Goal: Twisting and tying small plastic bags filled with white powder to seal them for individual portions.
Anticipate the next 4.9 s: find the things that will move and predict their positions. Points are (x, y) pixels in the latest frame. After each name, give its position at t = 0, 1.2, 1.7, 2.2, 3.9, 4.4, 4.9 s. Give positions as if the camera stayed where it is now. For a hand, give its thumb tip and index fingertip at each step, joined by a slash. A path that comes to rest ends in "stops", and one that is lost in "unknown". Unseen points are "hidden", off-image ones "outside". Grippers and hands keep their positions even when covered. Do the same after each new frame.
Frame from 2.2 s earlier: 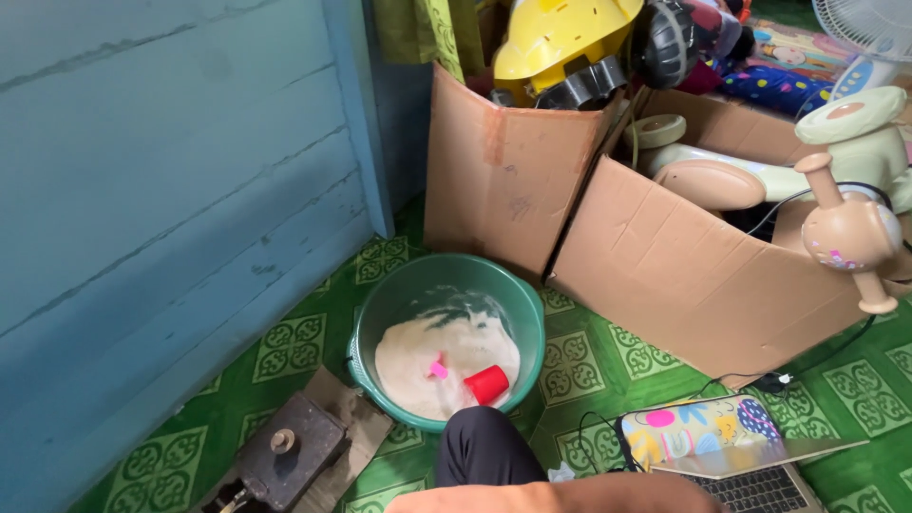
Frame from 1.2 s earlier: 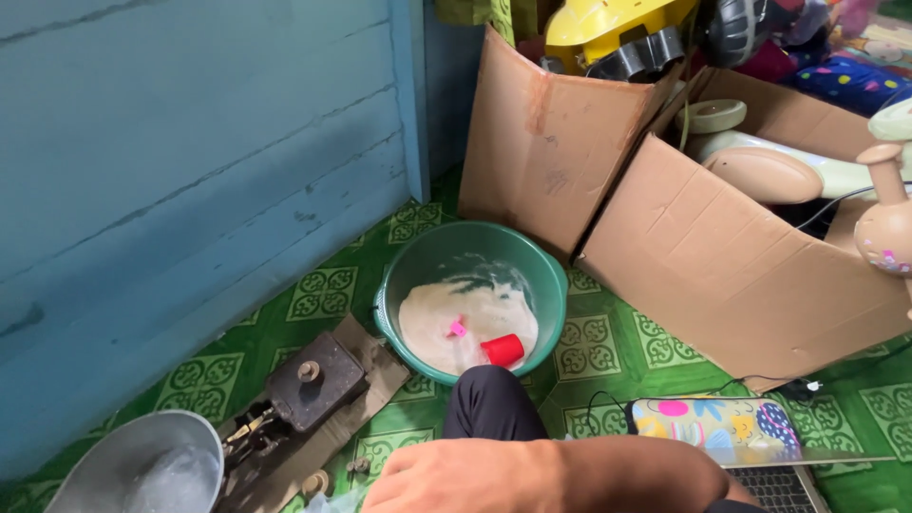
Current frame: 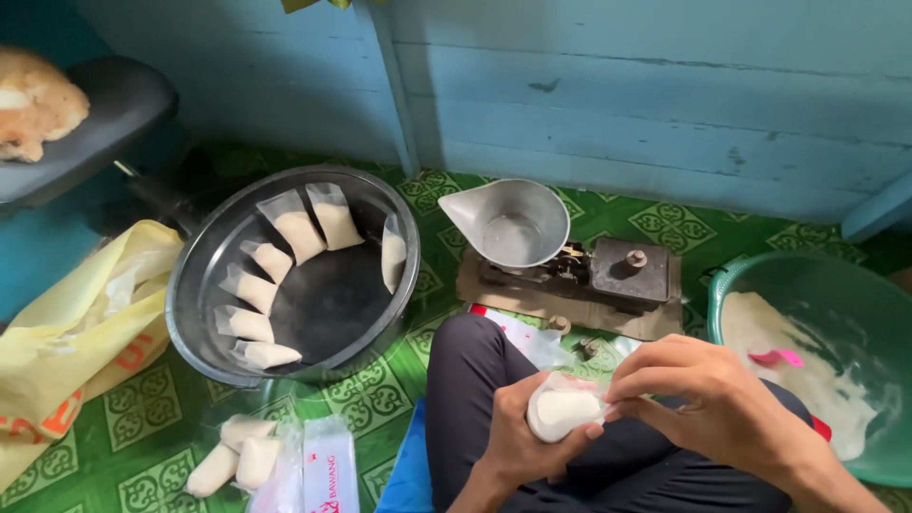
small clear plastic bag of white powder: (566, 410) (637, 361) (710, 362) (765, 345) (695, 389) (758, 347) (761, 321)
left hand: (598, 427)/(584, 388) (678, 381)/(670, 361) (746, 391)/(751, 381) (787, 361)/(772, 329) unknown
right hand: (622, 412)/(617, 401) (644, 312)/(684, 337) (771, 325)/(812, 345) outside/(866, 264) (696, 400)/(714, 380) (731, 394)/(706, 362) unknown

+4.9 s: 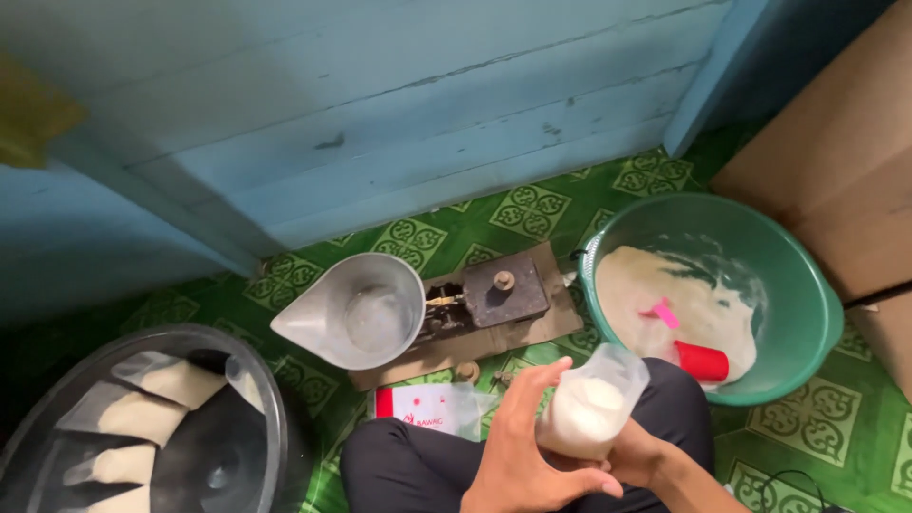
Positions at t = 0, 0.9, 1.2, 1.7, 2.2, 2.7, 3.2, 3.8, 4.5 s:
small clear plastic bag of white powder: (590, 409) (555, 479) (558, 482) (556, 465) (540, 484) outside (516, 495) (430, 503) outside
left hand: (619, 483)/(567, 361) (597, 507)/(574, 439) outside/(580, 455) (583, 484)/(561, 448) (579, 489)/(561, 470) outside/(580, 491) (549, 499)/(537, 481) (466, 502)/(446, 468) outside

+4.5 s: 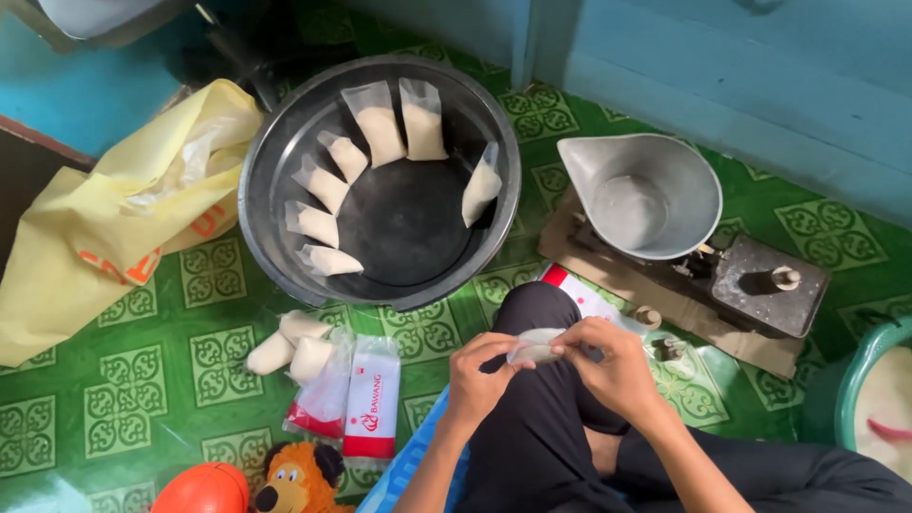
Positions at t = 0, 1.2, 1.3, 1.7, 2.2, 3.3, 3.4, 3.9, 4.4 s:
small clear plastic bag of white powder: (536, 348) (551, 337) (557, 336) (557, 329) (549, 337) (558, 335) (558, 336) (562, 334) (548, 339)
left hand: (531, 363)/(521, 345) (552, 365)/(535, 295) (542, 358)/(529, 299) (529, 358)/(526, 326) (501, 345)/(513, 330) (518, 340)/(523, 336) (518, 337)/(524, 334) stops
right hand: (560, 351)/(558, 348) (559, 338)/(560, 338) (561, 338)/(562, 339) (570, 334)/(571, 336) (572, 335)/(573, 338) (574, 338)/(568, 332) (571, 340)/(569, 333) (561, 356)/(567, 323) (563, 336)/(566, 326)

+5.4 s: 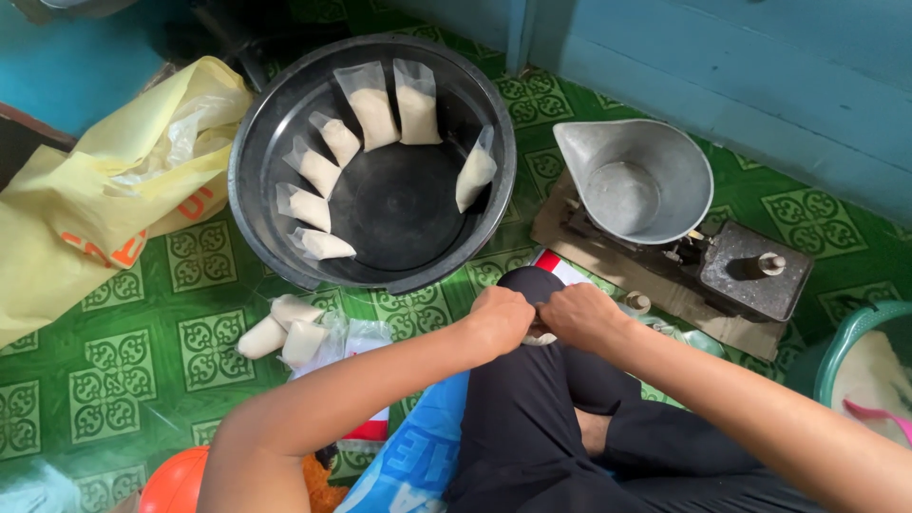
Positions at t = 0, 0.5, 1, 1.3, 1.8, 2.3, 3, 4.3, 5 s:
small clear plastic bag of white powder: (539, 335) (536, 323) (537, 338) (541, 349) (566, 390) (574, 374) (548, 338) hidden (537, 321)
left hand: (513, 322)/(508, 330) (512, 323)/(509, 327) (514, 329)/(507, 331) (514, 346)/(507, 350) (541, 397)/(528, 397) (543, 379)/(534, 372) (528, 335)/(520, 343) (523, 345)/(520, 301) (500, 339)/(510, 340)
right hand: (550, 314)/(562, 325) (560, 319)/(560, 323) (552, 318)/(564, 334) (554, 334)/(575, 344) (579, 405)/(608, 392) (583, 388)/(622, 378) (560, 367)/(563, 307) (559, 329)/(573, 340) (567, 336)/(563, 348)

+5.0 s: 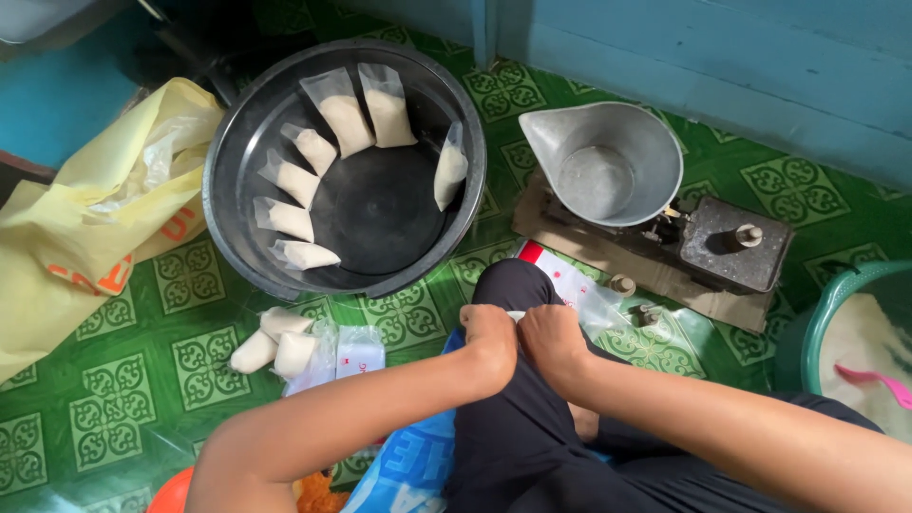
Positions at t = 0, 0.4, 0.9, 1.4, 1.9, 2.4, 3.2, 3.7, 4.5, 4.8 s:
small clear plastic bag of white powder: (516, 318) (525, 328) (536, 325) (538, 337) (539, 344) (535, 371) (542, 347) (538, 343) (561, 335) (614, 329)
left hand: (480, 339)/(491, 339) (503, 339)/(495, 340) (507, 331)/(501, 339) (506, 342)/(498, 354) (514, 363)/(494, 366) (523, 370)/(497, 383) (529, 334)/(524, 354) (525, 344)/(526, 355) (546, 328)/(542, 346) (607, 315)/(589, 320)
right hand: (546, 330)/(543, 342) (545, 346)/(561, 347) (563, 328)/(564, 341) (560, 341)/(580, 347) (559, 359)/(584, 368) (549, 364)/(591, 381) (555, 325)/(583, 345) (555, 339)/(576, 354) (578, 349)/(568, 357) (615, 351)/(613, 344)

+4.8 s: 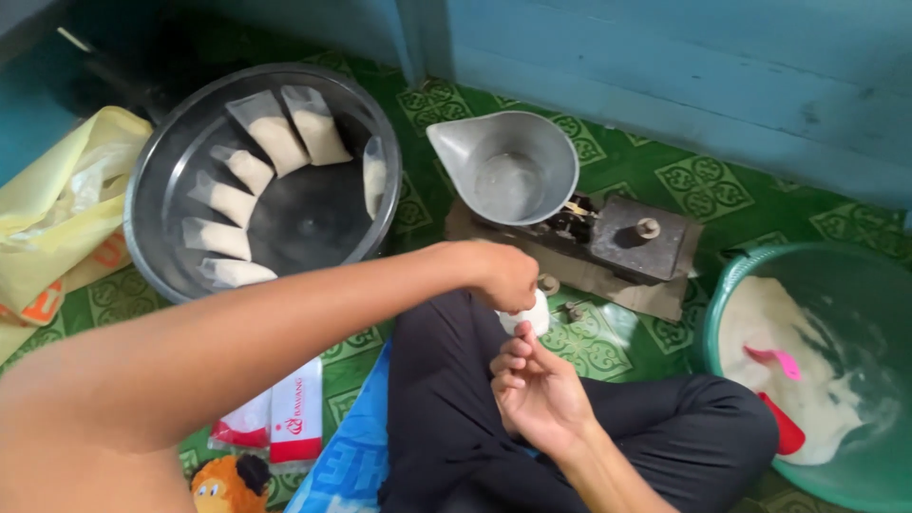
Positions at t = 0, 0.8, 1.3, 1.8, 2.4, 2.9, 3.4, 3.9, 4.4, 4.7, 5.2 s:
small clear plastic bag of white powder: (527, 315) (707, 494) (570, 451) (539, 398) (509, 327) (514, 285) (513, 293) (661, 393) (470, 318) (452, 321) (426, 313)
right hand: (528, 335)/(525, 329) (720, 495)/outside (607, 378)/(585, 381) (584, 380)/(596, 379) (541, 323)/(547, 343) (540, 277)/(531, 297) (544, 295)/(525, 303) (582, 352)/(568, 370) (493, 301)/(507, 309) (473, 295)/(489, 297) (442, 309)/(446, 329)

